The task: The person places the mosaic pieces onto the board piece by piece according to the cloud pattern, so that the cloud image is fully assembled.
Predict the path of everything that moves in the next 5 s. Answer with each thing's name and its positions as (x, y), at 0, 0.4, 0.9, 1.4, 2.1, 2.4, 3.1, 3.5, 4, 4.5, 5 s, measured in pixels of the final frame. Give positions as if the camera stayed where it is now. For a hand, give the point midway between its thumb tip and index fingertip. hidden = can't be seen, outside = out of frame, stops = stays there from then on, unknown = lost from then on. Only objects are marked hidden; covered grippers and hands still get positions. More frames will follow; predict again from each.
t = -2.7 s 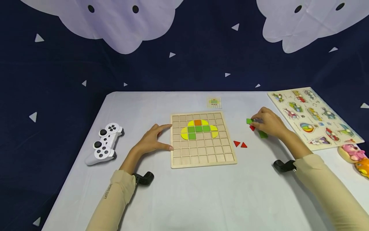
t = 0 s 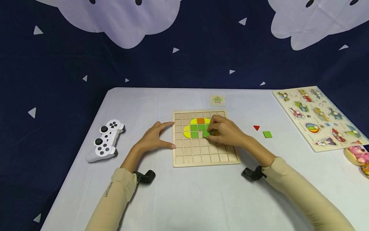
green square tile: (268, 134) (268, 134) (268, 134) (268, 134) (268, 134) (268, 135) (257, 134) (237, 134) (219, 134) (210, 134) (210, 134)
right hand: (208, 136) (206, 136) (205, 137) (225, 131) (262, 133) (269, 136) (258, 136) (239, 136) (221, 136) (212, 136) (212, 136)

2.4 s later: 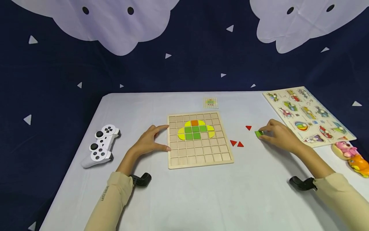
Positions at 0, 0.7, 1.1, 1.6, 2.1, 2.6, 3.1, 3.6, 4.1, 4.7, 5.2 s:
green square tile: (259, 133) (248, 133) (229, 134) (213, 135) (204, 135) stops
red triangle tile: (233, 142) (233, 142) (233, 142) hidden hidden hidden hidden (233, 143) (232, 142) (232, 142) (226, 141)
right hand: (260, 135) (250, 135) (231, 136) (214, 136) (206, 137) (205, 136) (213, 134) (232, 140) (233, 143) (234, 143) (228, 142)

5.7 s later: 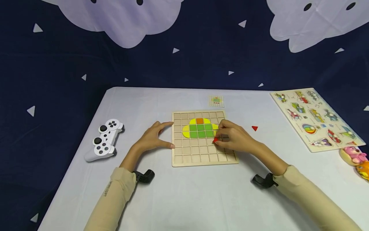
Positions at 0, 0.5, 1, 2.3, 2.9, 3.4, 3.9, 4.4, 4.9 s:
red triangle tile: (215, 141) (203, 141) (197, 143) stops
red triangle tile: hidden hidden (246, 144) (246, 144) hidden hidden (246, 144) (246, 144) (238, 143)
right hand: (217, 142) (204, 143) (198, 144) (201, 142) (230, 138) (242, 143) (247, 145) (247, 145) (240, 145)

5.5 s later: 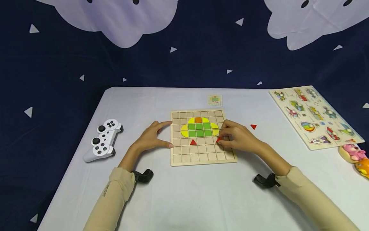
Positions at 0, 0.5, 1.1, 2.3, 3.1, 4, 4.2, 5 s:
red triangle tile: (219, 141) (206, 141) (201, 141) stops
right hand: (220, 143) (207, 143) (202, 142) (213, 140) (253, 126) (255, 127) stops

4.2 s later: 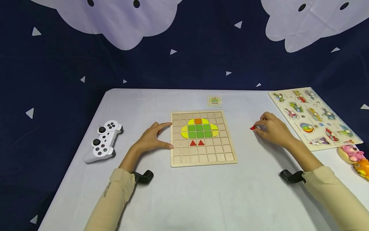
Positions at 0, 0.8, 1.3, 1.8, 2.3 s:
red triangle tile: (253, 128) (254, 129) (249, 131) (230, 135) hidden
right hand: (256, 129) (256, 130) (251, 132) (233, 136) unknown

